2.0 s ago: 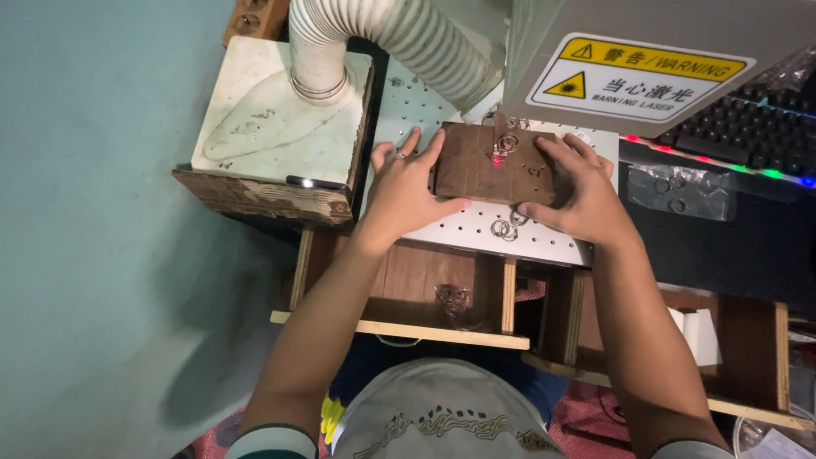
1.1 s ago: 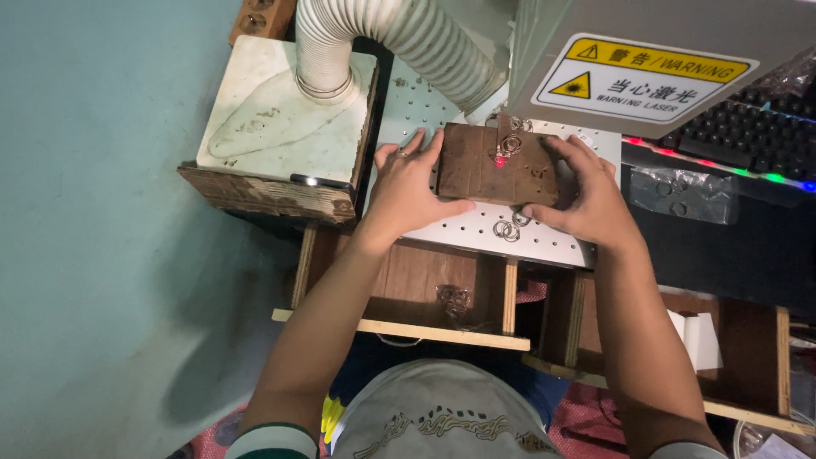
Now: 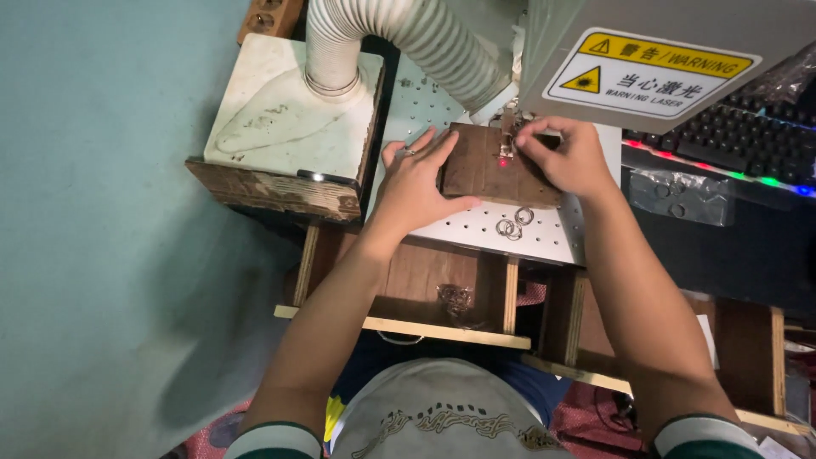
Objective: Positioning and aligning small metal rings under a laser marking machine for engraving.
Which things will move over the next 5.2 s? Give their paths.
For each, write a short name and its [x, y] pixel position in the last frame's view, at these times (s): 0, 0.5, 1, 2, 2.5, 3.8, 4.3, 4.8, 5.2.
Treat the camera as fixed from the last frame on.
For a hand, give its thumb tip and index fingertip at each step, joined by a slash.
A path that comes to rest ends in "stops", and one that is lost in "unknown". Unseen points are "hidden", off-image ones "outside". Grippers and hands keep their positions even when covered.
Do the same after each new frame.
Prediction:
small metal ring: hidden hidden hidden [516, 211] [506, 177] [505, 161] stops
left hand: [478, 206]/[454, 133] [483, 192]/[473, 160] [528, 220]/[521, 220] [508, 218]/[505, 227] [502, 183]/[505, 177] [489, 167]/[489, 159] [495, 159]/[497, 158] [473, 174]/[454, 133] [474, 202]/[446, 140]
right hand: [517, 141]/[518, 136] [506, 133]/[527, 101] [507, 134]/[501, 127] [554, 134]/[555, 138] [535, 168]/[532, 162] [519, 163]/[516, 157] [514, 159]/[513, 154] [528, 202]/[561, 135] [521, 214]/[553, 143]

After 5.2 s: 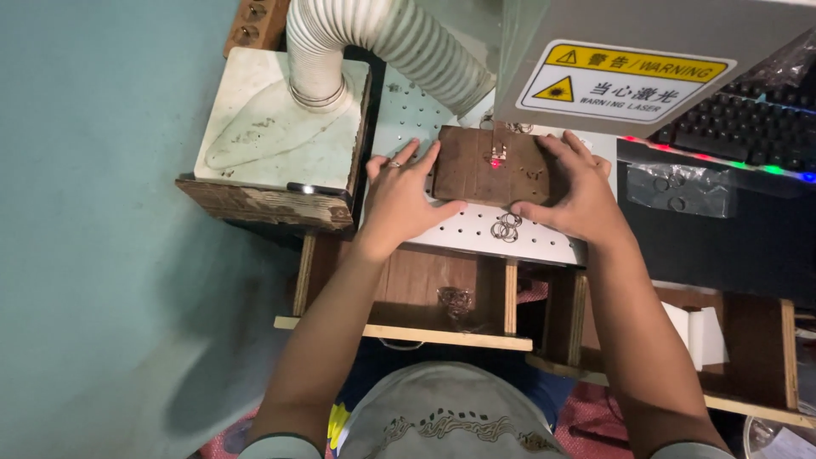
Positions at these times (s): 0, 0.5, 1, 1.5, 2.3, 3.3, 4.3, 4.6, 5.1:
small metal ring: [496, 163] [496, 163] [496, 163] [496, 163] [496, 163] [528, 113] [526, 130] [526, 133] hidden
left hand: [466, 206]/[436, 144] [465, 206]/[436, 144] [464, 207]/[436, 144] [465, 207]/[436, 145] [466, 210]/[435, 143] [500, 233]/[498, 219] [510, 238]/[510, 233] [509, 238]/[506, 236] [501, 216]/[497, 210]
right hand: [514, 216]/[544, 142] [515, 213]/[544, 142] [515, 212]/[544, 142] [515, 214]/[543, 141] [541, 167]/[562, 125] [530, 124]/[531, 106] [528, 141]/[534, 124] [531, 143]/[534, 126] [526, 149]/[533, 132]

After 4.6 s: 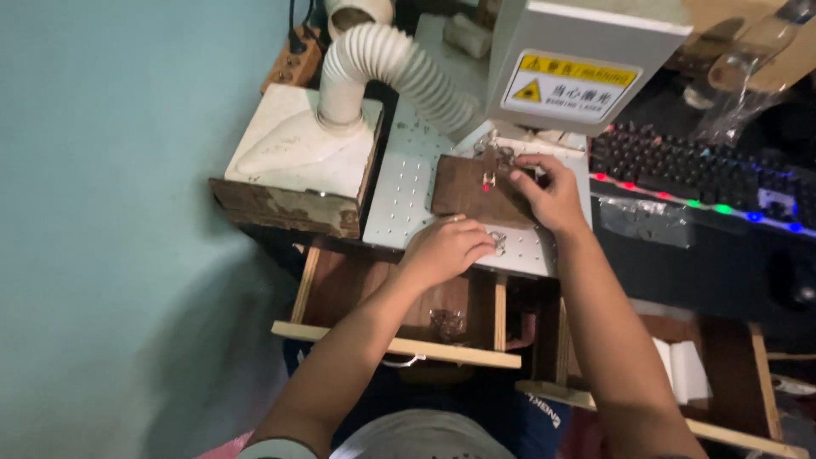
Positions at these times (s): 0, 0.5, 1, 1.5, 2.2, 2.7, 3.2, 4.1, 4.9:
small metal ring: hidden hidden hidden [479, 208] [483, 217] [483, 216] [496, 235] [485, 187] [489, 187]
left hand: [494, 249]/[492, 249] [487, 231]/[484, 227] [482, 225]/[484, 221] [473, 213]/[473, 207] [475, 225]/[474, 214] [472, 221]/[477, 210] [482, 237]/[490, 239] [475, 192]/[477, 185] [479, 190]/[484, 183]
right hand: [512, 172]/[516, 160] [508, 177]/[514, 164] [509, 175]/[514, 163] [501, 219]/[509, 191] [490, 214]/[491, 213] [495, 212]/[497, 214] [517, 194]/[516, 191] [493, 186]/[490, 184] [500, 192]/[499, 186]

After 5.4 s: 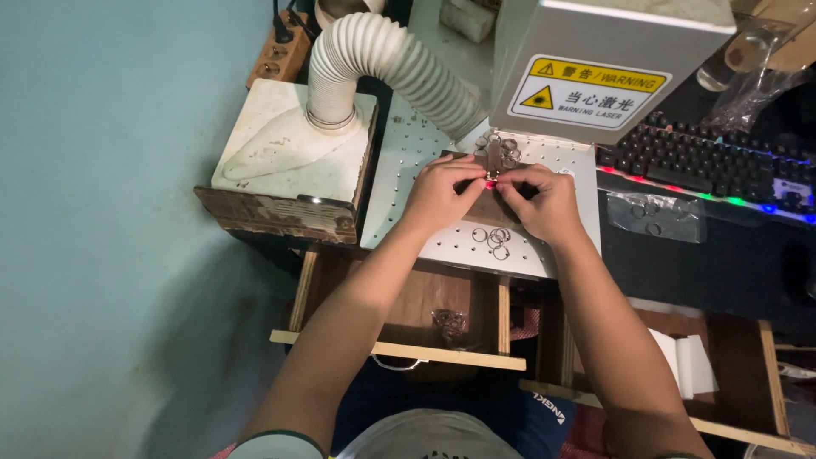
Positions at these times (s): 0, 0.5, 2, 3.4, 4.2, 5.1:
left hand: [483, 183]/[486, 176] [482, 183]/[487, 178] [455, 220]/[435, 173] [481, 184]/[484, 178] [466, 202]/[457, 174] [456, 224]/[437, 173]
right hand: [500, 185]/[498, 180] [499, 185]/[498, 177] [518, 192]/[522, 166] [499, 185]/[497, 180] [512, 214]/[539, 156] [519, 236]/[534, 176]

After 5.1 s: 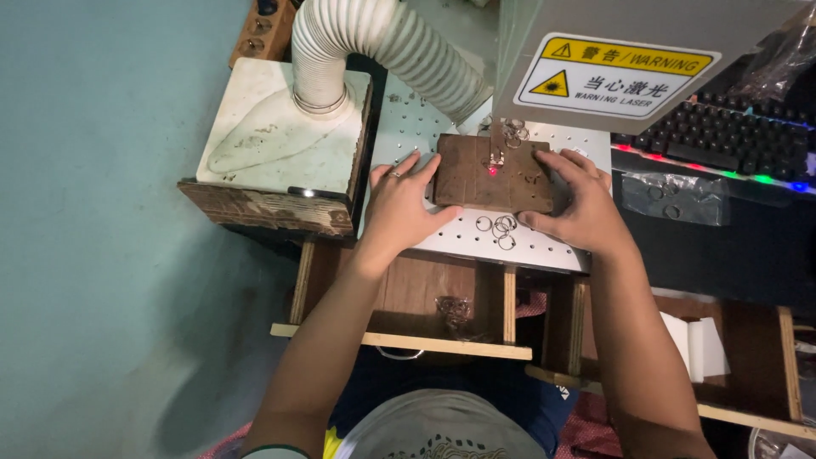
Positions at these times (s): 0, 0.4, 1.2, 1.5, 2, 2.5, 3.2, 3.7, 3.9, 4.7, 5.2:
small metal ring: [493, 168] [493, 168] [493, 168] [493, 168] [494, 169] [521, 203] [528, 213] [518, 143] [516, 129] hidden hidden
small metal ring: [483, 223] [483, 223] [483, 223] [483, 223] [483, 223] [483, 223] [483, 223] [483, 223] [485, 224] [492, 186] [496, 169]
left hand: [458, 212]/[438, 158] [459, 213]/[437, 158] [459, 214]/[435, 157] [460, 214]/[433, 154] [445, 184]/[433, 161] [509, 210]/[515, 200] [511, 214]/[521, 207] [481, 213]/[477, 215] [477, 227]/[476, 237] [481, 181]/[486, 174] [485, 169]/[488, 161]
right hand: [526, 225]/[543, 158] [526, 223]/[541, 156] [526, 228]/[544, 157] [531, 202]/[560, 138] [502, 170]/[503, 164] [525, 203]/[544, 188] [532, 214]/[562, 207] [529, 145]/[525, 139] [527, 137]/[527, 132] [497, 197]/[495, 200] [508, 169]/[507, 164]

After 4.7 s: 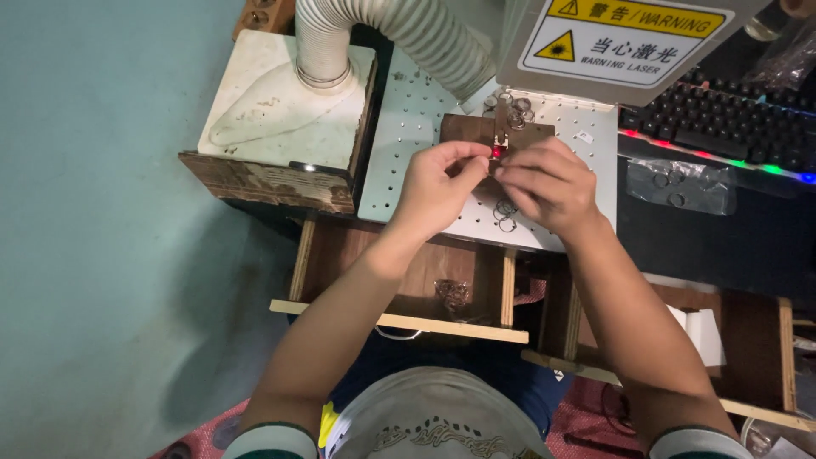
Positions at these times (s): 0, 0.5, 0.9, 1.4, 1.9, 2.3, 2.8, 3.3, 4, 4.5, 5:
small metal ring: [495, 164] [500, 150] [500, 149] [500, 151] [497, 149] [497, 149] [497, 149] [497, 149] [497, 149] [498, 148] [525, 105]
left hand: [484, 159]/[490, 153] [488, 149]/[492, 141] [487, 150]/[492, 144] [489, 149]/[493, 147] [473, 181]/[449, 121] [467, 191]/[442, 126] [466, 192]/[442, 128] [465, 192]/[443, 129] [468, 195]/[437, 124] [472, 191]/[437, 115] [469, 178]/[455, 128]
right hand: [499, 175]/[497, 178] [512, 150]/[511, 144] [514, 150]/[513, 144] [512, 152]/[510, 144] [520, 191]/[551, 120] [521, 195]/[544, 135] [517, 197]/[541, 135] [518, 196]/[541, 135] [522, 194]/[551, 133] [505, 151]/[505, 134] [537, 111]/[535, 110]

